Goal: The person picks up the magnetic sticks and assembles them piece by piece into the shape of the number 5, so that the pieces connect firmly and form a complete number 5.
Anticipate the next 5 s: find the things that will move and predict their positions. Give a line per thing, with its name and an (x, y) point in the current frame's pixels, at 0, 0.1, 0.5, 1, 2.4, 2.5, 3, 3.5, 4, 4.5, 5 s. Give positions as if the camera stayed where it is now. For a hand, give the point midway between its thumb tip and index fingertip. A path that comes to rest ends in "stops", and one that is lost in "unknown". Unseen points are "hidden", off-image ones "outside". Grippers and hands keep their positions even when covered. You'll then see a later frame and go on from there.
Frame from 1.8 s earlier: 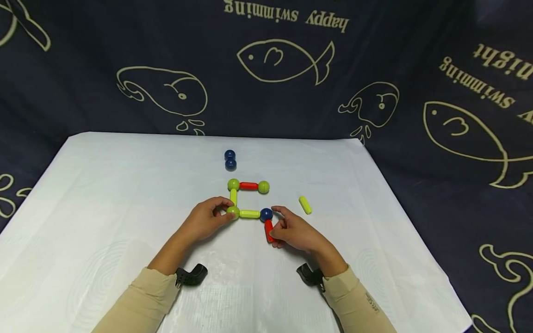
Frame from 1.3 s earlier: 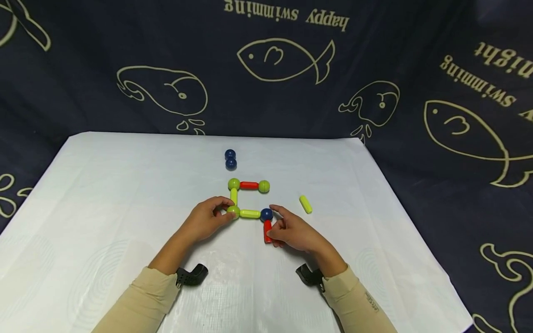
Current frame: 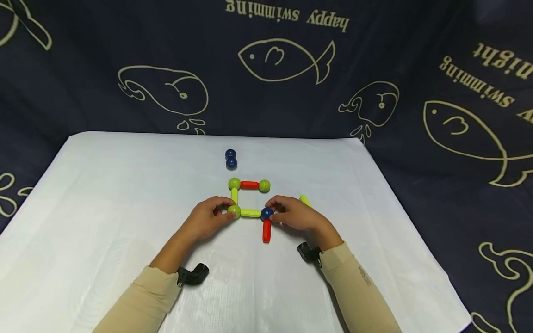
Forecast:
dark blue magnetic ball: (232, 164) (232, 164) (232, 164) (232, 164) (232, 165) (232, 165) (228, 165) (230, 187) (245, 219) (258, 241) (266, 246)
left hand: (234, 211) (234, 211) (234, 211) (233, 210) (231, 164) (231, 164) (229, 165) (234, 188) (249, 223) (259, 245) (265, 250)

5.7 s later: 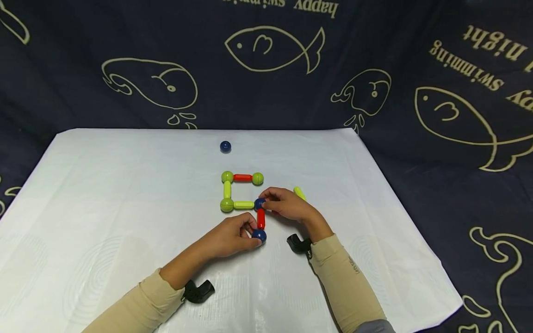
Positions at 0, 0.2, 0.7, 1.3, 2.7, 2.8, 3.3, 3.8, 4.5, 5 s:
yellow-green magnetic stick: (300, 194) (300, 194) (300, 194) (300, 194) (300, 194) (300, 194) (299, 194) (299, 195) (284, 198) (256, 216)
left hand: (258, 240) (258, 240) (255, 238) (225, 203) stops
right hand: (261, 204) (261, 204) (261, 204) (261, 204) (261, 204) (261, 204) (280, 192) (300, 193) (284, 199) (257, 218)

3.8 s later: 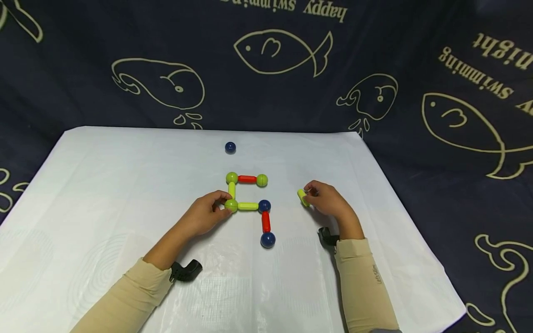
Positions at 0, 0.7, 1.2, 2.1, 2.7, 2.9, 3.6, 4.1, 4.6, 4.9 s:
yellow-green magnetic stick: (303, 197) (289, 200) (261, 218) (248, 233) (248, 235) (249, 236) stops
right hand: (305, 196) (289, 201) (261, 220) (250, 235) (250, 237) (250, 237) (251, 233) (263, 227) (267, 243) (265, 244)

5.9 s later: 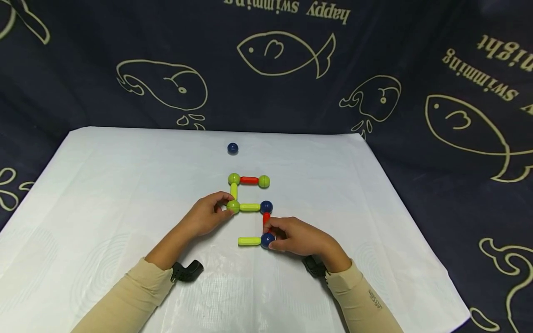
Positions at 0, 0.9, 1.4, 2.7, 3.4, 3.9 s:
dark blue magnetic ball: (232, 148) (232, 148) (233, 149) (221, 171) (221, 219) (227, 236)
left hand: (232, 207) (224, 170) (233, 146) (222, 170) (221, 222) (227, 239)

